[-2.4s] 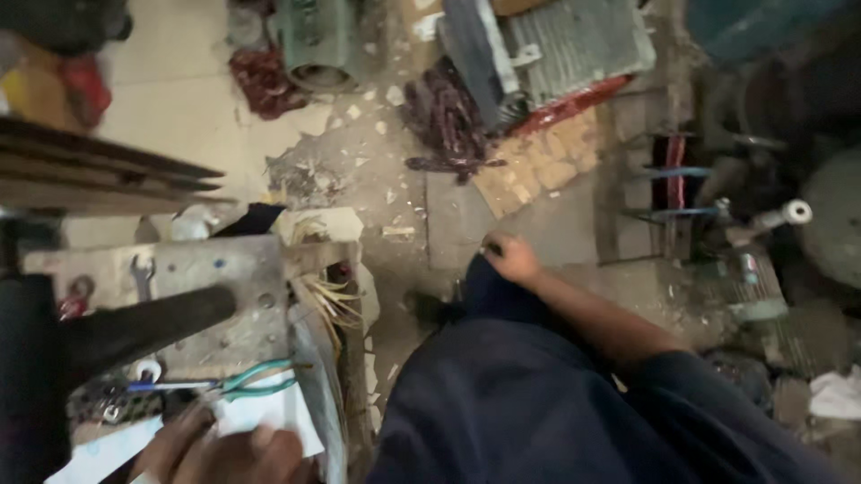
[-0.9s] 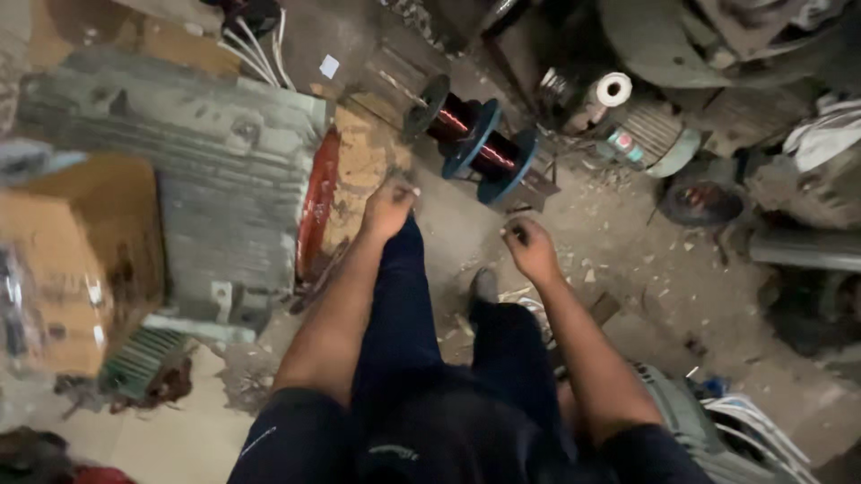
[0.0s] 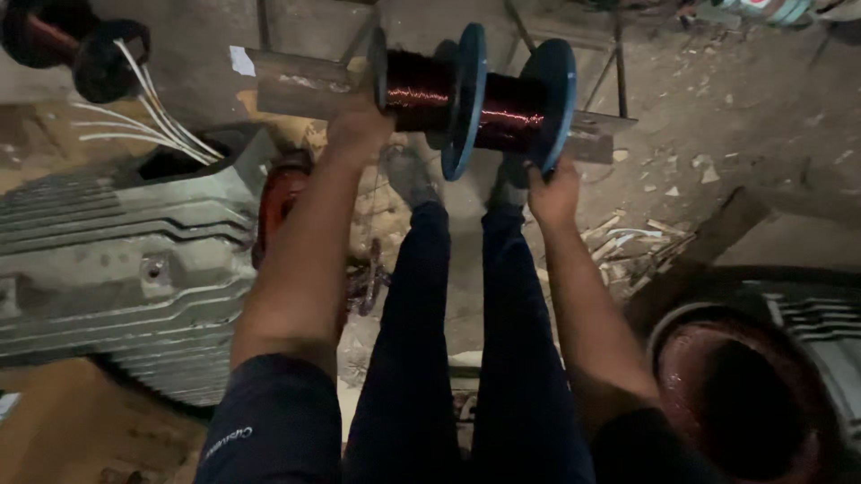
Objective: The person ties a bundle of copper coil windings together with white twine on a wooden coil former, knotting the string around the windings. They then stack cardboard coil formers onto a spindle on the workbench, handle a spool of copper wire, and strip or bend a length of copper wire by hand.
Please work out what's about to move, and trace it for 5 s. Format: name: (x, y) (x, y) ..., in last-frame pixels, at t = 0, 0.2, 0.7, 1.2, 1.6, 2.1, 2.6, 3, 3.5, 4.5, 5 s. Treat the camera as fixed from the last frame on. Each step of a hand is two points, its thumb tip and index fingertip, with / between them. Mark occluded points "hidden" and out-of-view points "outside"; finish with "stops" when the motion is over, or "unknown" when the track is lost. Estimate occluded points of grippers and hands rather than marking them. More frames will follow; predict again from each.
small grey spool of copper wire: (414, 91) (407, 97) (400, 92) (393, 89) (388, 94) (389, 90) (391, 92) (394, 93) (392, 90) (387, 91) (380, 92)
left hand: (401, 106)/(382, 80) (396, 105)/(392, 68) (382, 98)/(378, 81) (386, 84)/(364, 55) (378, 91)/(360, 65) (388, 85)/(362, 57) (383, 91)/(357, 59) (384, 97)/(357, 73) (389, 95)/(372, 75) (377, 104)/(353, 89) (365, 111)/(344, 96)
right hand: (516, 137)/(539, 123) (519, 142)/(539, 126) (527, 151)/(564, 112) (455, 122)/(447, 66) (450, 111)/(456, 88) (444, 116)/(432, 72) (443, 142)/(450, 123) (399, 146)/(463, 103) (381, 107)/(453, 64) (390, 102)/(436, 73) (459, 73)/(438, 63)

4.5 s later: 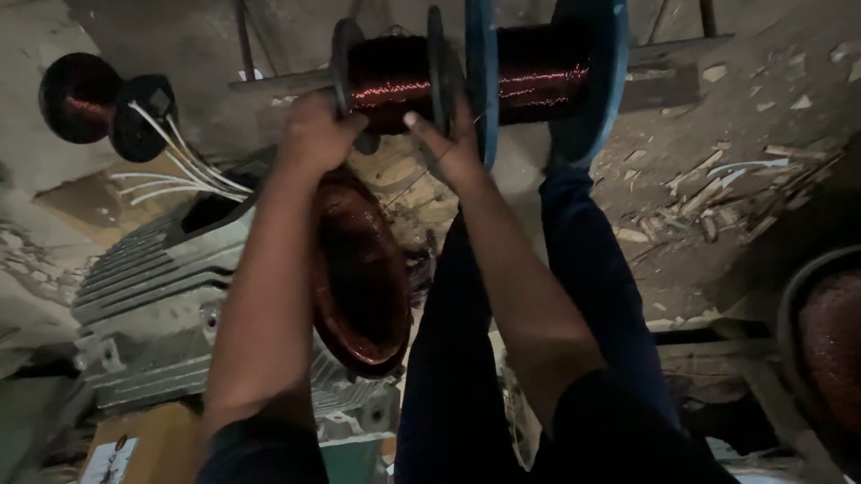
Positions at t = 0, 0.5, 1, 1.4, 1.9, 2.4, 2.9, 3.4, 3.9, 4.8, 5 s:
left hand: (381, 105)/(354, 93) (373, 114)/(349, 100) (366, 118)/(348, 103) (367, 117)/(353, 100) (373, 111)/(357, 92) (378, 104)/(365, 85) (380, 115)/(360, 92) (377, 119)/(363, 96) (375, 130)/(364, 103) (397, 115)/(373, 95) (401, 112)/(378, 89)
right hand: (394, 99)/(446, 45) (470, 38)/(448, 29) (459, 44)/(448, 2) (436, 62)/(451, 23) (458, 52)/(461, 52) (381, 124)/(439, 43) (404, 98)/(445, 45) (408, 100)/(444, 50) (406, 97)/(440, 44) (406, 156)/(455, 102) (419, 195)/(450, 144)

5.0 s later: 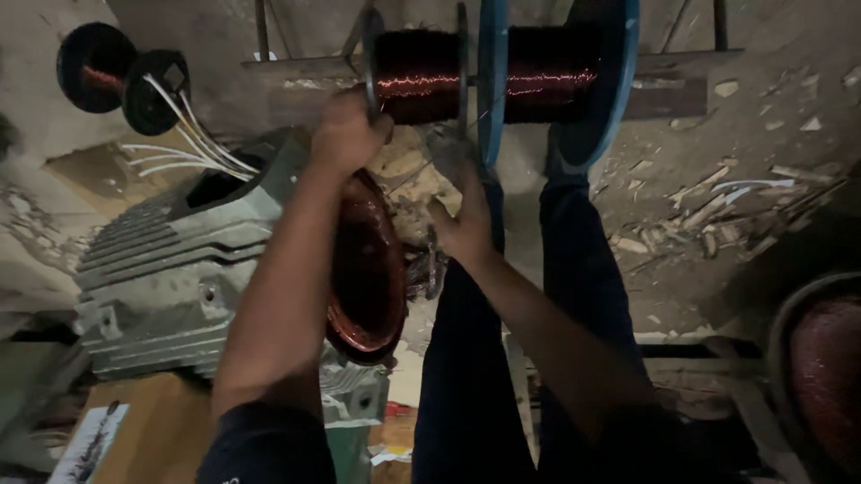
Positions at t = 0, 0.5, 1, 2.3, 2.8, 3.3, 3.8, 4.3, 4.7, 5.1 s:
small grey spool of copper wire: (418, 77) (440, 77) (440, 77) (440, 77) (440, 77) hidden hidden hidden hidden hidden
left hand: (410, 103)/(388, 78) (432, 106)/(383, 74) (428, 170)/(436, 153) outside outside outside outside outside outside outside
right hand: (422, 187)/(456, 139) (475, 205)/(480, 199) (601, 199)/(605, 192) outside outside outside outside outside outside outside

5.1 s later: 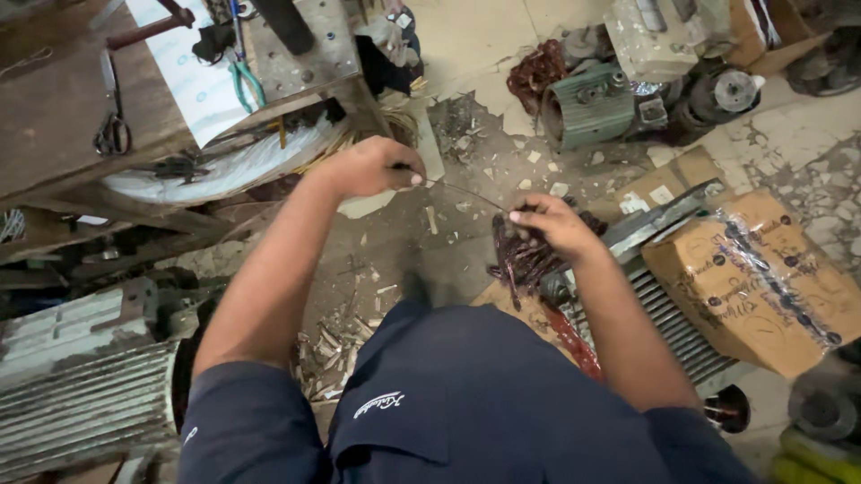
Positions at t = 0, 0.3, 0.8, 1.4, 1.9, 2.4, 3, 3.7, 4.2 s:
length of copper wire: (468, 194) (447, 188) (412, 163) (422, 149) (419, 146) (431, 155) (418, 155) (413, 142) (393, 132)
left hand: (416, 181)/(420, 175) (422, 184)/(430, 175) (372, 156)/(377, 153) (295, 113)/(311, 118) (387, 141)/(395, 126) (416, 148)/(420, 147) (398, 149)/(399, 148) (360, 107)/(361, 107) (366, 114)/(367, 117)
right hand: (505, 210)/(504, 214) (461, 192)/(464, 198) (447, 183)/(446, 185) (446, 167)/(444, 164) (444, 160)/(442, 159) (442, 159)/(442, 159) (436, 160)/(434, 160) (454, 185)/(454, 184) (412, 148)/(409, 141)

